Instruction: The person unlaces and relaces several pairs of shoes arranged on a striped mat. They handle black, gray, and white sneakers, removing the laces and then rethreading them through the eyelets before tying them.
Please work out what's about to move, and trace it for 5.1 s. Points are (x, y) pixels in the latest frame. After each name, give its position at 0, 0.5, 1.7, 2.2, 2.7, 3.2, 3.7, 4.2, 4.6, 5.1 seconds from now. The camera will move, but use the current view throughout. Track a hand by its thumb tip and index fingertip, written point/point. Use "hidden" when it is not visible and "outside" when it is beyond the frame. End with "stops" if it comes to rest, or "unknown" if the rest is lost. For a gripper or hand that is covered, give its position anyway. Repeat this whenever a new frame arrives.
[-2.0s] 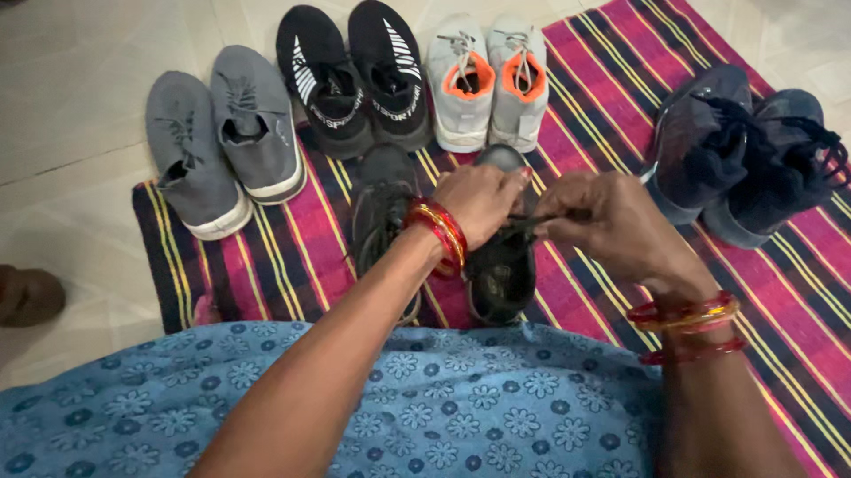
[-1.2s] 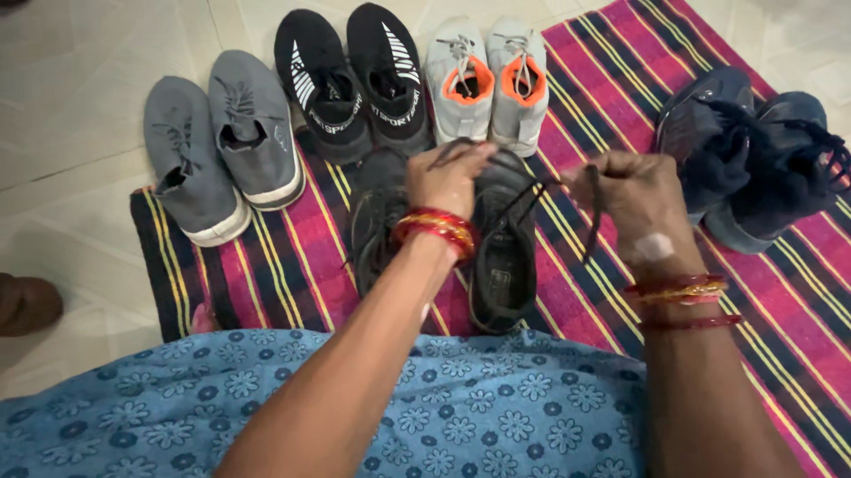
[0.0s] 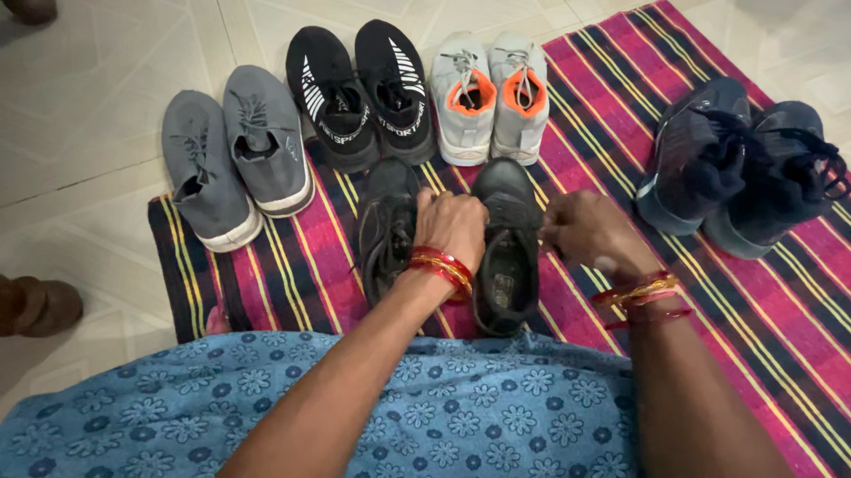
left hand: (476, 222)/(479, 227) (488, 214)/(488, 219) (518, 182)/(522, 185) (499, 197)/(494, 189) (507, 221)/(506, 210) (507, 216)/(505, 214) (512, 190)/(499, 213) (505, 195)/(488, 202) (512, 193)/(495, 200) (509, 183)/(495, 180)
right hand: (543, 236)/(551, 236) (560, 202)/(552, 218) (516, 208)/(508, 200) (528, 197)/(522, 188) (528, 197)/(517, 203) (524, 219)/(531, 207) (510, 210)/(538, 196) (516, 209)/(536, 207) (522, 249)/(547, 253) (504, 277)/(520, 280)

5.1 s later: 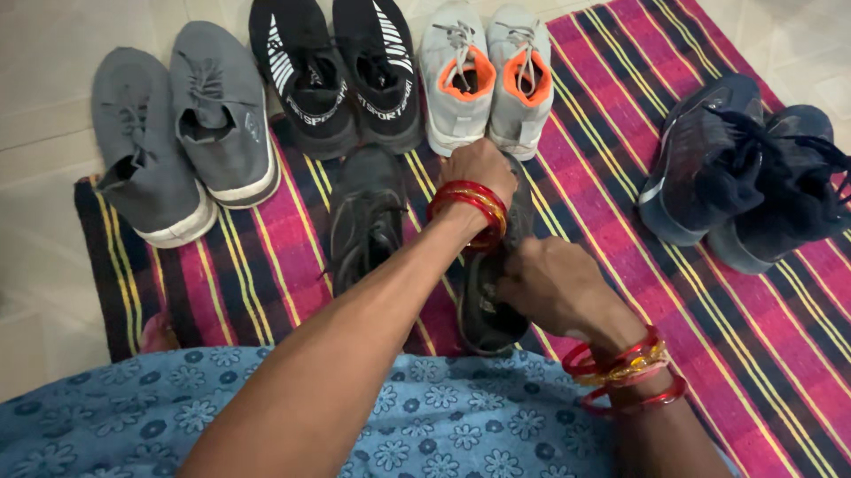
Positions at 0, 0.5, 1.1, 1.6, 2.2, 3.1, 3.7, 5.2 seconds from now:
black leather lace-up shoe: (368, 232) (368, 232) (373, 251) (375, 255) (545, 240) (582, 167) (583, 170) (564, 175)
black leather lace-up shoe: (497, 258) (499, 260) (498, 266) (508, 262) (626, 204) (647, 190) (645, 192) hidden
dark gray knit sneaker: (146, 146) (146, 146) (146, 146) (146, 146) (146, 146) (146, 146) (146, 146) (93, 148)
dark gray knit sneaker: (223, 114) (223, 114) (223, 114) (223, 114) (223, 114) (223, 114) (223, 114) (148, 96)
left hand: (512, 176)/(496, 171) (499, 170)/(490, 175) (371, 279)/(338, 236) (348, 286)/(345, 290) (501, 257)/(492, 264) (556, 181)/(554, 181) (573, 247)/(544, 202) (99, 160)/(114, 167)
right hand: (503, 286)/(520, 289) (503, 289)/(520, 288) (512, 285)/(547, 280) (550, 252)/(560, 253) (671, 216)/(680, 205) (681, 206)/(694, 185) (662, 217)/(689, 198) (200, 154)/(224, 132)

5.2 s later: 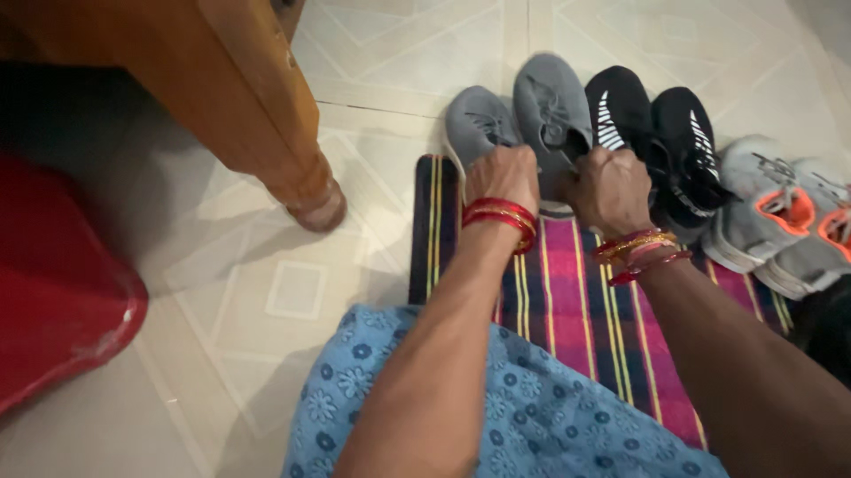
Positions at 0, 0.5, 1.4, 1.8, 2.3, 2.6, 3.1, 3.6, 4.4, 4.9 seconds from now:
dark gray knit sneaker: (483, 146) (615, 293) (622, 312) (617, 299) (624, 298) (640, 293) (627, 305) (631, 300) (629, 300) (620, 293)
dark gray knit sneaker: (553, 130) (714, 304) (737, 379) (734, 357) stops
left hand: (527, 165)/(522, 171) (631, 358)/(625, 356) (614, 262)/(609, 264) (613, 278)/(617, 274) (597, 291)/(619, 281) (608, 298)/(621, 287) (643, 276)/(622, 282) (645, 216)/(632, 233) (615, 329)/(609, 253) (590, 279)/(596, 265)
right hand: (559, 181)/(581, 172) (670, 390)/(703, 411) (764, 332)/(754, 324) (636, 283)/(649, 274) (756, 244)/(757, 245) outside (657, 307)/(652, 292) (687, 271)/(686, 269) (750, 254)/(739, 237) (769, 263)/(761, 242)

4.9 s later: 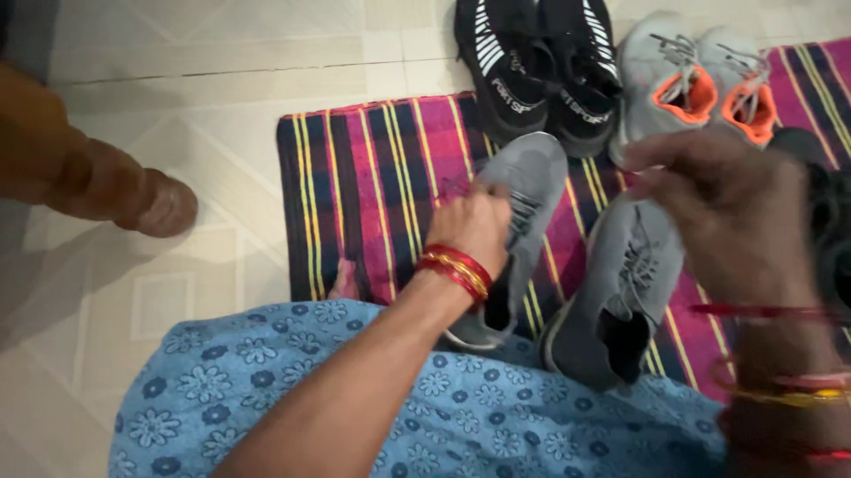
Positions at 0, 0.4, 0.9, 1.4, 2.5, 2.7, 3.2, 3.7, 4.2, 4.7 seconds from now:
dark gray knit sneaker: (618, 288) (618, 288) (633, 288) (639, 284) (630, 286) (636, 286) (618, 288) stops
left hand: (485, 226)/(489, 208) (517, 231)/(525, 191) (617, 261)/(632, 251) (611, 281)/(630, 264) (669, 188)/(667, 190) (610, 133)/(610, 151) (761, 317)/(763, 306) (544, 221)/(533, 220) (475, 227)/(480, 217) (485, 204)/(483, 210)
right hand: (647, 175)/(637, 152) (713, 297)/(707, 286) (663, 249)/(661, 256) (788, 200)/(776, 211) (664, 271)/(657, 269) (847, 204)/(834, 194) (838, 239)/(833, 237) (627, 231)/(618, 210) (526, 229)/(536, 220) (527, 230)/(557, 227)

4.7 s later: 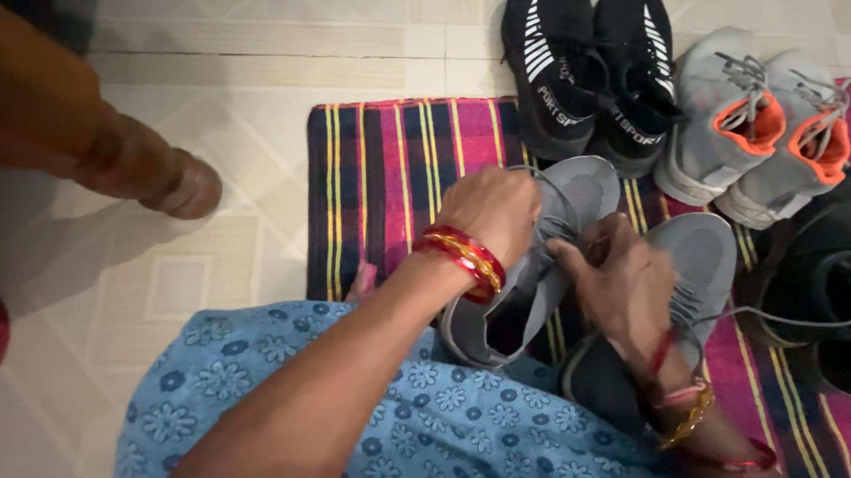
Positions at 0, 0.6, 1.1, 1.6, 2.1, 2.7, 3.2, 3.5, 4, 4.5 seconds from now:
left hand: (521, 216)/(517, 222) (557, 196)/(566, 197) (502, 94)/(512, 70) (592, 213)/(548, 248) (601, 214)/(578, 243) (521, 134)/(517, 142) (423, 152)/(425, 155) (427, 143)/(420, 142) (508, 220)/(517, 216) (499, 209)/(503, 212)
right hand: (561, 246)/(593, 245) (584, 236)/(582, 233) (556, 268)/(539, 259) (586, 271)/(580, 259) (595, 248)/(608, 255) (634, 249)/(634, 243) (676, 294)/(688, 296) (703, 263)/(736, 247) (582, 265)/(588, 255) (605, 281)/(610, 273)

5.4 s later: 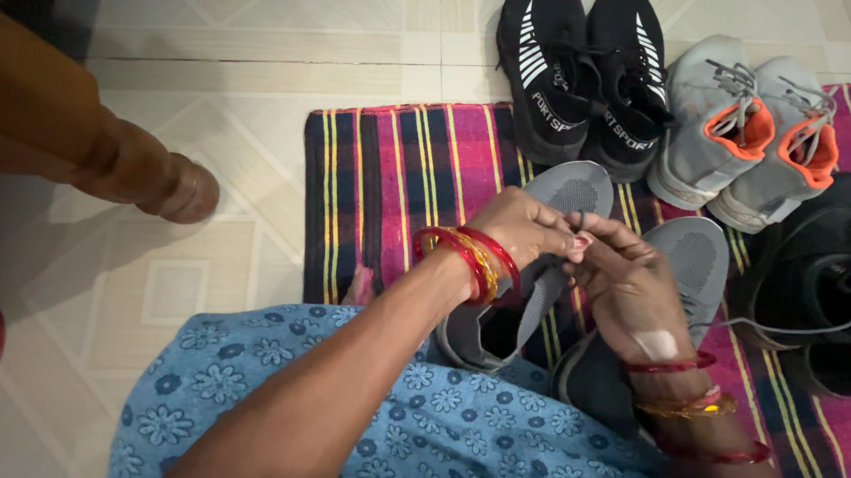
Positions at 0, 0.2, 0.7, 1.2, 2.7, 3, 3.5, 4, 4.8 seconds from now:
dark gray knit sneaker: (525, 266) (526, 266) (527, 266) (525, 269) (542, 273) stops
left hand: (573, 249)/(579, 251) (576, 259)/(589, 254) (581, 234)/(585, 225) (547, 250)/(549, 232) (566, 241)/(578, 242) (569, 236)/(577, 241) (554, 263)/(562, 266) (555, 248)/(554, 251) (565, 236)/(558, 242)
right hand: (592, 239)/(583, 223) (591, 233)/(590, 229) (568, 258)/(563, 240) (581, 244)/(573, 223) (587, 249)/(612, 241) (591, 246)/(596, 233) (589, 256)/(582, 246) (588, 260)/(589, 250) (593, 251)/(600, 241)

